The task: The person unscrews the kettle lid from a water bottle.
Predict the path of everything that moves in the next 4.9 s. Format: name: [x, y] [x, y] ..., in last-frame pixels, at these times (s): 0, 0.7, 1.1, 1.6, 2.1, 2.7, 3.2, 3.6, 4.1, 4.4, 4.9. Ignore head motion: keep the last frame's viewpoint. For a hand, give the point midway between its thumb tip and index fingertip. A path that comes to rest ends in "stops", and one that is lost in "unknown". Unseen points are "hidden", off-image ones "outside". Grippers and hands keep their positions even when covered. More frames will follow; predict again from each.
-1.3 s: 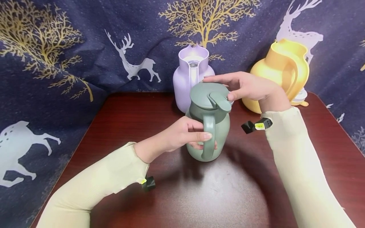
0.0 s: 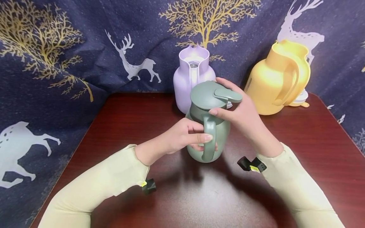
green kettle lid with white stopper: [210, 96] [212, 94] [217, 86] [235, 78] [257, 98] [258, 121] [257, 131] [259, 138] [258, 140] [249, 139] [244, 141]
right hand: [213, 95] [212, 89] [221, 78] [241, 71] [262, 92] [262, 118] [257, 128] [255, 136] [252, 140] [244, 140] [241, 142]

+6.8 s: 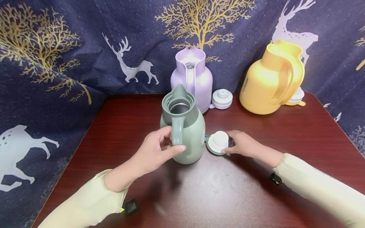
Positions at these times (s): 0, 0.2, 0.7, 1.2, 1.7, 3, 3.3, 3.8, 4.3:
green kettle: [182, 127] [174, 124] [158, 117] [145, 111] [141, 106] [127, 87] [125, 86] [123, 85] [120, 84]
green kettle lid with white stopper: [218, 142] [210, 142] [194, 133] [181, 125] [176, 118] [161, 102] stops
left hand: [181, 146] [173, 139] [151, 128] [137, 119] [127, 111] [110, 84] [107, 82] [105, 82] [102, 80]
right hand: [222, 145] [215, 144] [196, 136] [184, 132] [178, 126] [162, 109] [158, 109] [157, 109] [157, 113]

